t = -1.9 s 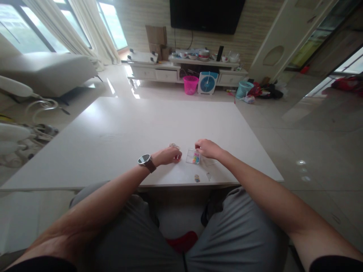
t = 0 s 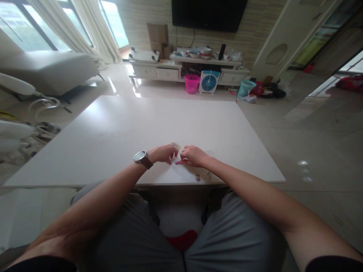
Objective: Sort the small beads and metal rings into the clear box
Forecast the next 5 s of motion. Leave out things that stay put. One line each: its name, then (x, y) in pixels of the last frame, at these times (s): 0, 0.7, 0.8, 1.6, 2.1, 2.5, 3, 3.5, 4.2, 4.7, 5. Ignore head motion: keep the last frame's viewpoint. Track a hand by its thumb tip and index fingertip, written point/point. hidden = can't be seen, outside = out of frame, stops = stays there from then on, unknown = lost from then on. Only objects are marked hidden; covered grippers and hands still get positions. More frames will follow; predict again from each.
small pink bead: hidden hidden hidden hidden hidden (197, 152) (197, 149) (188, 151) (185, 153) (182, 158) hidden
left hand: (170, 163)/(175, 159) (173, 164)/(179, 156) (174, 165)/(182, 156) (174, 165)/(180, 161) (175, 160)/(179, 160) (175, 158)/(180, 159) (173, 153)/(180, 155) (186, 155)/(186, 153) (183, 154)/(185, 155) (183, 157)/(182, 159) (182, 157)/(185, 159)
right hand: (182, 162)/(183, 161) (183, 156)/(183, 156) (186, 152)/(185, 152) (200, 148)/(198, 149) (198, 153)/(197, 153) (197, 153)/(197, 153) (197, 150)/(197, 150) (186, 153)/(187, 154) (189, 150)/(188, 151) stops

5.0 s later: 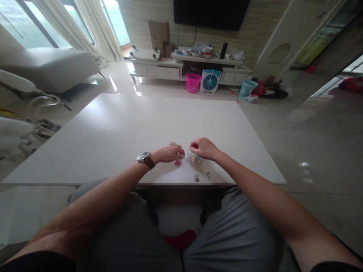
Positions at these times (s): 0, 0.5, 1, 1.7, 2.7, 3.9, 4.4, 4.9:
left hand: (182, 156)/(185, 158) (178, 163)/(183, 161) (174, 163)/(181, 162) (176, 162)/(180, 162) (176, 164)/(181, 163) (171, 162)/(178, 155) (172, 162)/(179, 156) (183, 156)/(185, 152)
right hand: (191, 149)/(191, 151) (190, 155)/(188, 157) (185, 163)/(185, 163) (182, 162)/(183, 162) (200, 151)/(197, 151) (200, 154)/(198, 154) (199, 153)/(198, 153) (192, 151)/(192, 152)

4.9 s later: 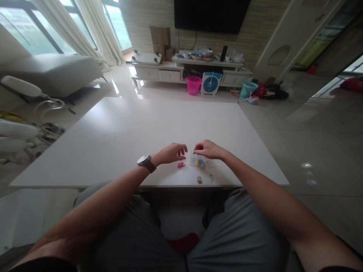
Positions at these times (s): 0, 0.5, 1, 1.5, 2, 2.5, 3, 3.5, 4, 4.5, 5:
cluster of pink beads: (181, 165) (181, 165) (181, 165) (181, 165) (181, 165) (182, 164) (181, 161) (179, 158) stops
small pink bead: (194, 153) (189, 150) (180, 155) (181, 157) (183, 161) hidden hidden hidden hidden hidden hidden
left hand: (185, 158)/(187, 155) (188, 152)/(189, 151) (177, 156)/(180, 158) (174, 157)/(181, 158) (177, 160)/(184, 161) (181, 169)/(186, 166) (181, 165)/(184, 166) (182, 161)/(183, 160) (177, 155)/(180, 157) stops
right hand: (194, 153)/(194, 154) (190, 150)/(191, 151) (192, 147)/(192, 149) (195, 149)/(194, 150) (196, 152)/(196, 152) (196, 152)/(196, 153) (197, 152)/(196, 153) (198, 153)/(198, 154) (201, 161)/(199, 161) stops

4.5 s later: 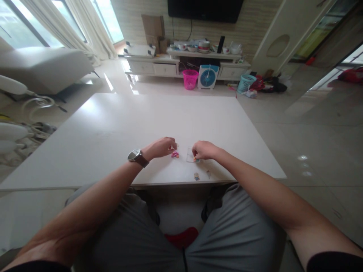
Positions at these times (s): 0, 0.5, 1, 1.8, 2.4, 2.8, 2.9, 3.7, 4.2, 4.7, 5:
yellow-orange bead: (195, 159) (194, 160) (197, 156) (188, 151) (183, 154) (179, 161) (178, 162) hidden hidden hidden hidden
lime green bead: hidden hidden hidden hidden hidden hidden hidden (199, 157) (184, 164) (178, 166) (176, 167)
left hand: (173, 150)/(175, 152) (173, 150)/(175, 153) (172, 150)/(174, 153) (187, 157)/(187, 151) (182, 155)/(186, 155) (176, 160)/(178, 161) (175, 163)/(177, 163) (171, 166)/(173, 167) (171, 167)/(174, 166) stops
right hand: (196, 159)/(195, 157) (198, 159)/(197, 158) (199, 157)/(198, 156) (191, 152)/(191, 153) (192, 151)/(191, 150) (199, 154)/(197, 154) (200, 155)/(197, 155) (200, 156)/(199, 155) (187, 163)/(185, 165) (181, 165)/(181, 167) (178, 164)/(181, 166)

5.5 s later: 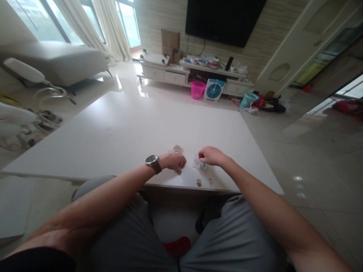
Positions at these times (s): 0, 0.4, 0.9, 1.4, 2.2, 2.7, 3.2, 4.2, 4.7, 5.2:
coral orange bead: hidden (201, 165) (200, 166) (192, 164) hidden hidden (184, 172) stops
teal green bead: hidden hidden hidden hidden hidden hidden (201, 165) (200, 167) (199, 163) (193, 159)
left hand: (179, 174)/(181, 170) (179, 173)/(180, 171) (178, 173)/(182, 168) (176, 172)/(180, 169) (182, 170)/(184, 165) (179, 171)/(181, 160) unknown
right hand: (202, 160)/(200, 161) (201, 167)/(201, 165) (200, 167)/(201, 165) (195, 164)/(195, 165) (161, 172)/(163, 154) (154, 181)/(153, 159) (199, 156)/(198, 156) (204, 166)/(204, 168) (203, 162)/(203, 164) (197, 160)/(196, 161)

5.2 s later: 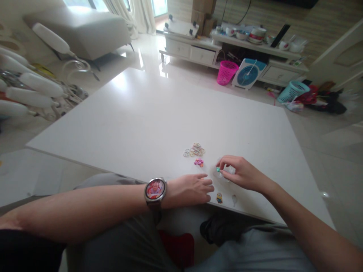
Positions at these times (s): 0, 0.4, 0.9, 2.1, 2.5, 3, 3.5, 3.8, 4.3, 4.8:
teal green bead: (218, 169) (211, 169) (205, 173) (200, 176) stops
blue bead: hidden hidden hidden (227, 175) (227, 175) (227, 175) (227, 174) (227, 172) (225, 170) (207, 174)
left hand: (205, 197)/(201, 200) (197, 175)/(198, 178) (193, 173)/(195, 176) (196, 179)/(203, 181) (195, 178)/(204, 181) (194, 178)/(204, 182) (195, 179)/(203, 183) (195, 178)/(204, 182) (193, 175)/(201, 177) (192, 177)/(198, 174)
right hand: (224, 171)/(222, 172) (215, 169)/(214, 171) (207, 172)/(207, 174) (225, 164)/(223, 165) (231, 170)/(229, 172) (231, 173)/(227, 176) (232, 172)/(227, 175) (231, 172)/(229, 176) (228, 171)/(227, 174) (208, 174)/(207, 177)

